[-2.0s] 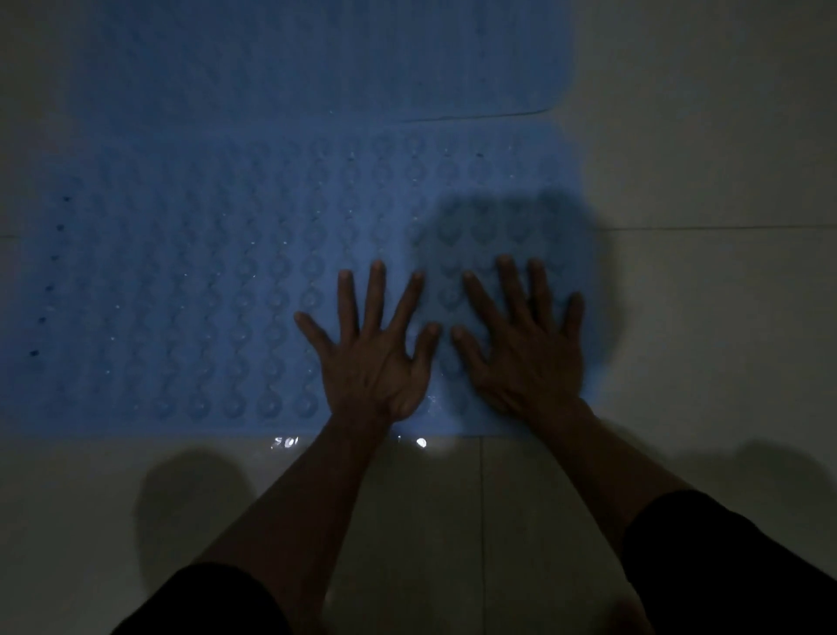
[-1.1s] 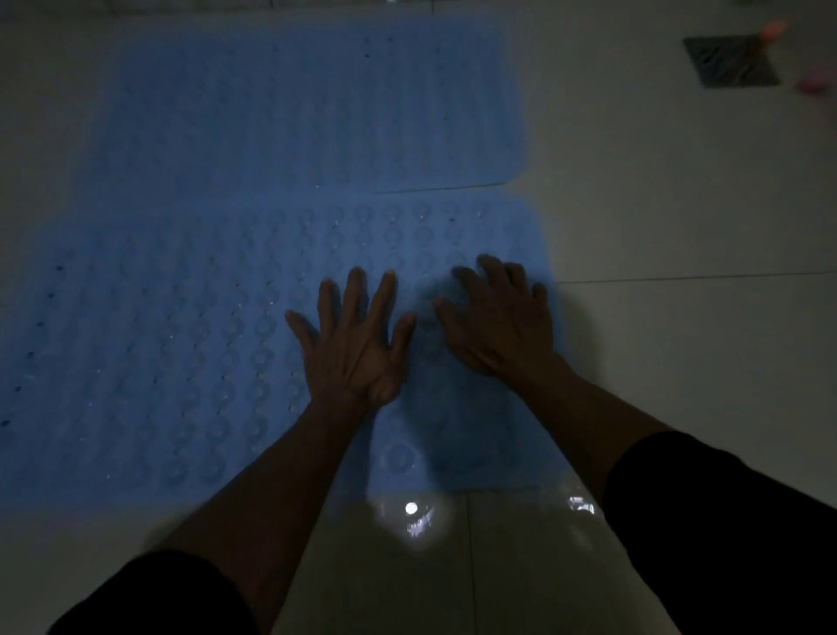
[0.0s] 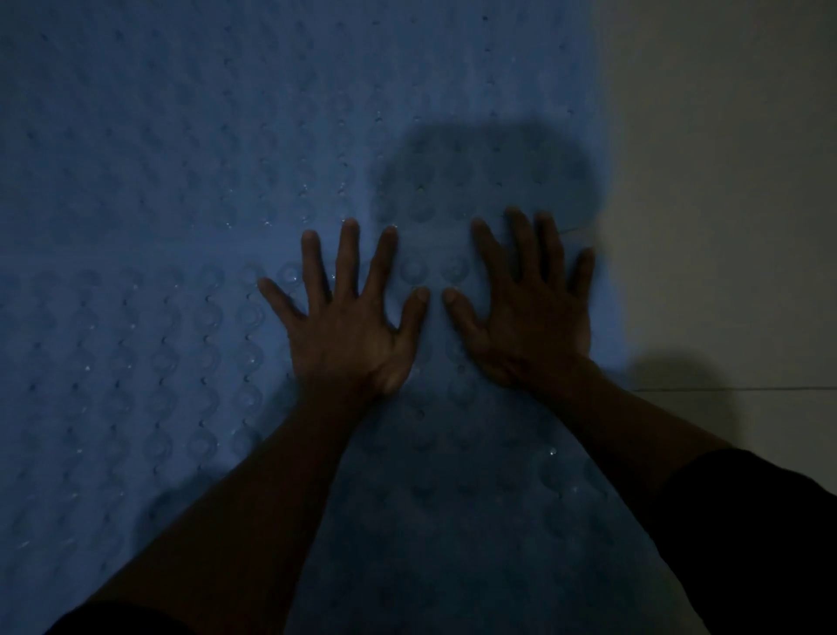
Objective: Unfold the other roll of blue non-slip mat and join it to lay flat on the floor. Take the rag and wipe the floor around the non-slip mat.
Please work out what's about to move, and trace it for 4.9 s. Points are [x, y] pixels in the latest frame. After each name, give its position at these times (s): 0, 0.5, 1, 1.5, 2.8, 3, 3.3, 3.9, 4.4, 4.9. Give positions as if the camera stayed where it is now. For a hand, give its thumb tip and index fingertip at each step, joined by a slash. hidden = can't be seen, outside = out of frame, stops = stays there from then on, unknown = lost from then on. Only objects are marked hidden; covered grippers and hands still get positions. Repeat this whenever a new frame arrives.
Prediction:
left hand: [422, 287]/[383, 225] [417, 293]/[376, 232] [424, 290]/[377, 222] [421, 367]/[378, 298] unknown
right hand: [454, 292]/[488, 220] [451, 289]/[485, 217] [449, 291]/[485, 218] [497, 365]/[515, 298] unknown

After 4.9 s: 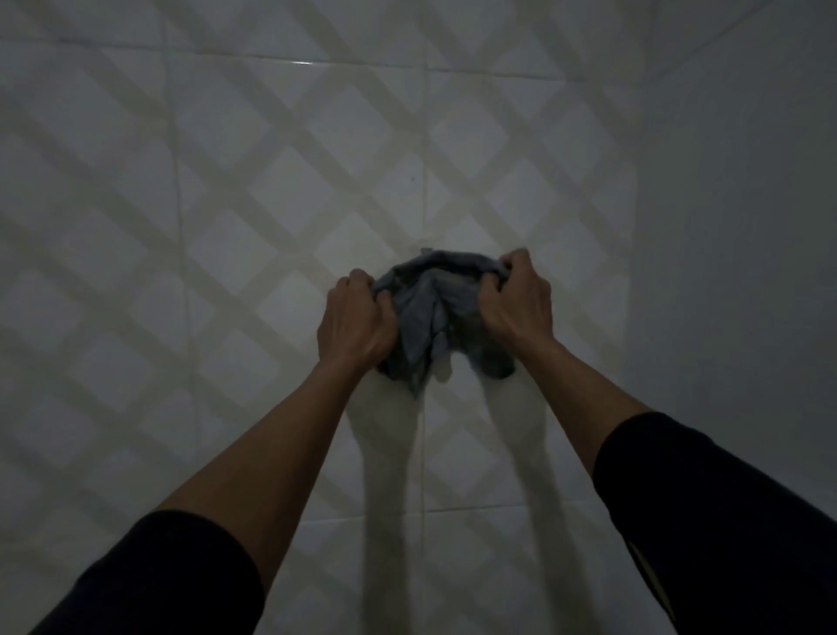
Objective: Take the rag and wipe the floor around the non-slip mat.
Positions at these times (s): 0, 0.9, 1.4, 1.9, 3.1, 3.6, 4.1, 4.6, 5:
gray-blue striped rag: [435, 308] [376, 554] outside outside outside outside outside outside outside
left hand: [384, 285]/[374, 293] [324, 516]/[311, 499] outside outside outside outside outside outside outside
right hand: [491, 273]/[498, 273] [407, 505]/[419, 484] outside outside outside outside outside outside outside

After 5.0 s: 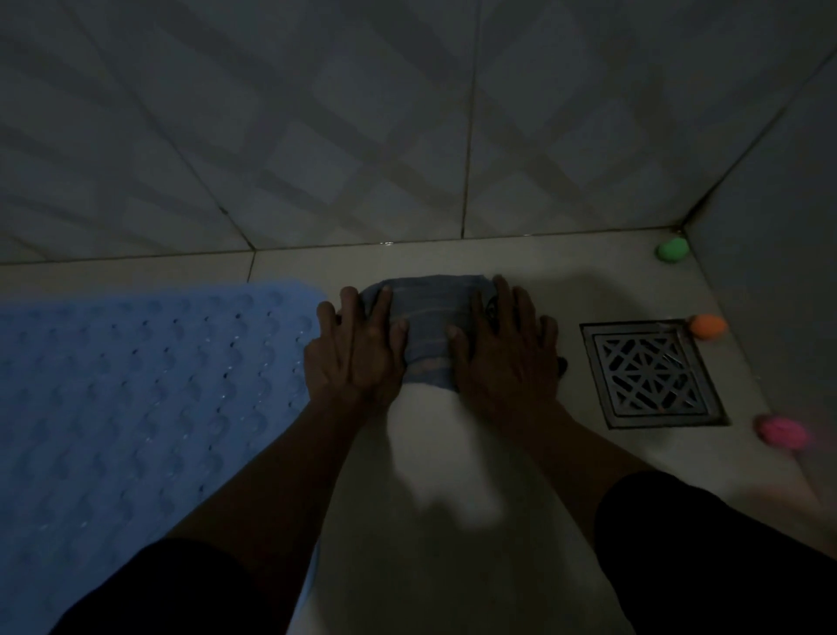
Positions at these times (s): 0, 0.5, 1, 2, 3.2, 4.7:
gray-blue striped rag: [429, 329] [425, 372] [419, 427] [414, 467] outside outside
left hand: [404, 324]/[376, 284] [395, 364]/[368, 324] [384, 426]/[355, 379] [373, 477]/[348, 425] outside/[334, 590] outside
right hand: [458, 326]/[482, 285] [454, 369]/[482, 321] [448, 428]/[480, 371] [445, 482]/[482, 421] outside/[489, 600] outside

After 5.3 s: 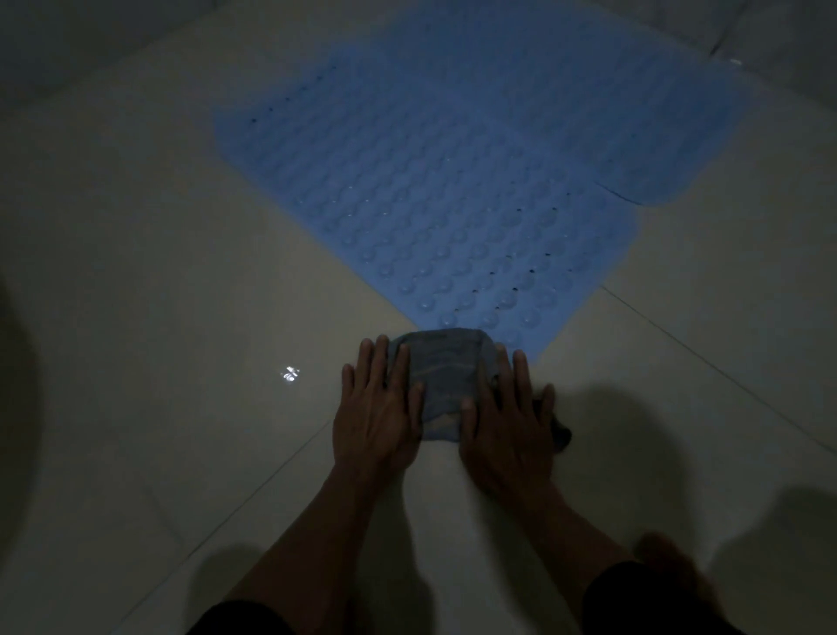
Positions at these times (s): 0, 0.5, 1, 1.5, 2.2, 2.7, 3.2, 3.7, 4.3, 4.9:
gray-blue striped rag: [445, 382] [361, 351] [292, 295] [260, 259] [217, 211] [186, 176] [192, 137] [221, 97] [256, 70] [292, 53]
left hand: [416, 382]/[398, 346] [328, 357]/[306, 330] [262, 302]/[238, 283] [235, 271]/[218, 262] [187, 217]/[168, 209] [165, 183]/[138, 175] [169, 128]/[152, 113] [199, 80]/[194, 69] [239, 60]/[239, 48] [276, 37]/[275, 25]
right hand: [471, 403]/[486, 363] [388, 357]/[398, 321] [316, 294]/[327, 262] [274, 248]/[290, 216] [236, 202]/[244, 177] [201, 165]/[212, 152] [200, 124]/[227, 126] [233, 93]/[258, 90] [265, 62]/[290, 46] [307, 56]/[330, 52]

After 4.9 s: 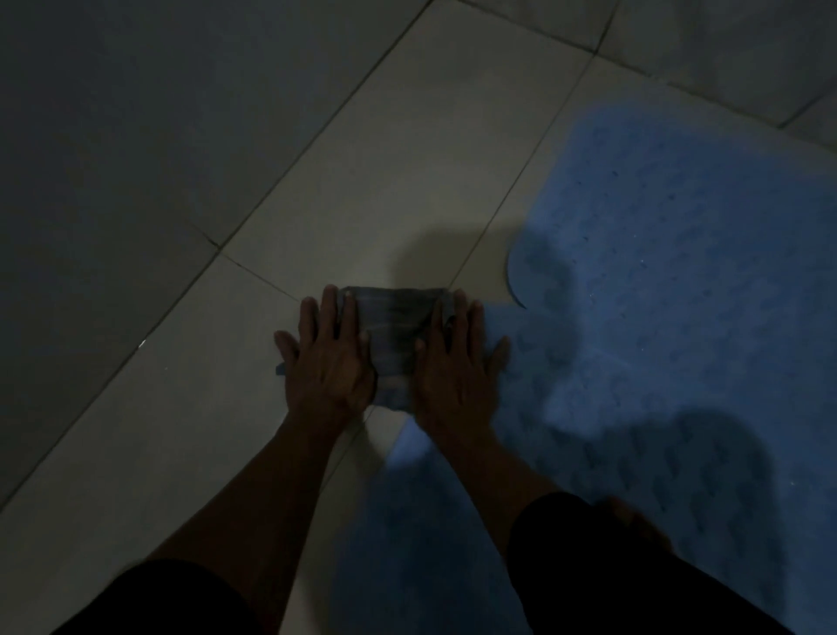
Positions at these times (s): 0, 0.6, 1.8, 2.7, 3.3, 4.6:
gray-blue striped rag: [394, 344] [445, 255] [531, 135] [569, 92] [627, 97] [806, 169]
left hand: [364, 329]/[346, 291] [425, 244]/[402, 211] [516, 116]/[500, 91] [558, 76]/[545, 53] [613, 76]/[597, 50] [798, 147]/[774, 115]
right hand: [426, 353]/[447, 318] [473, 280]/[483, 234] [548, 136]/[580, 118] [561, 107]/[625, 49] [650, 91]/[691, 45] outside

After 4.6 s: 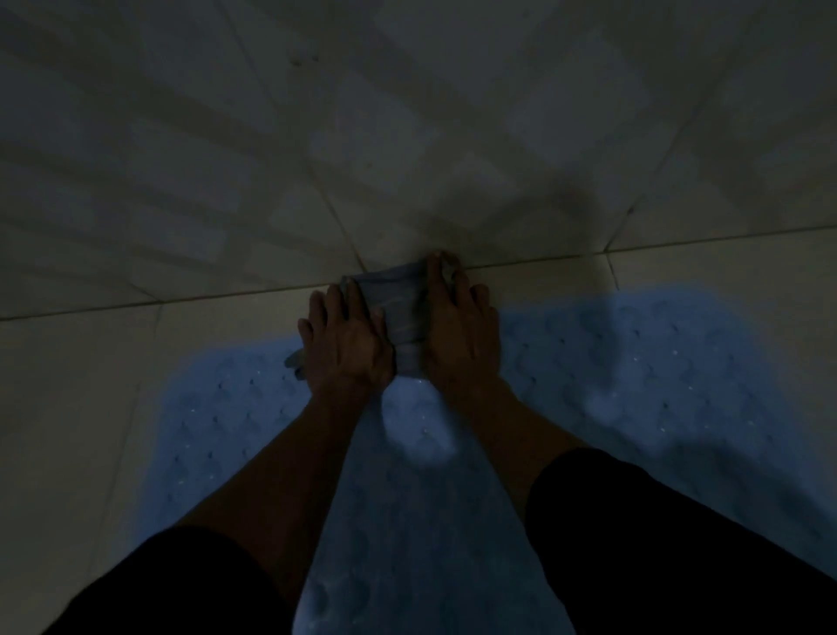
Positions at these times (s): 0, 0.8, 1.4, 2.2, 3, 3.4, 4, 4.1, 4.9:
gray-blue striped rag: [402, 318] [567, 306] [594, 298] [759, 295] outside outside outside outside [765, 296]
left hand: [375, 308]/[344, 281] [542, 299]/[512, 264] [565, 298]/[535, 269] [739, 286]/[703, 251] outside outside outside outside [737, 207]/[713, 245]
right hand: [427, 306]/[441, 252] [594, 296]/[631, 243] [633, 296]/[662, 235] [786, 307]/outside outside outside outside outside [815, 214]/[817, 243]

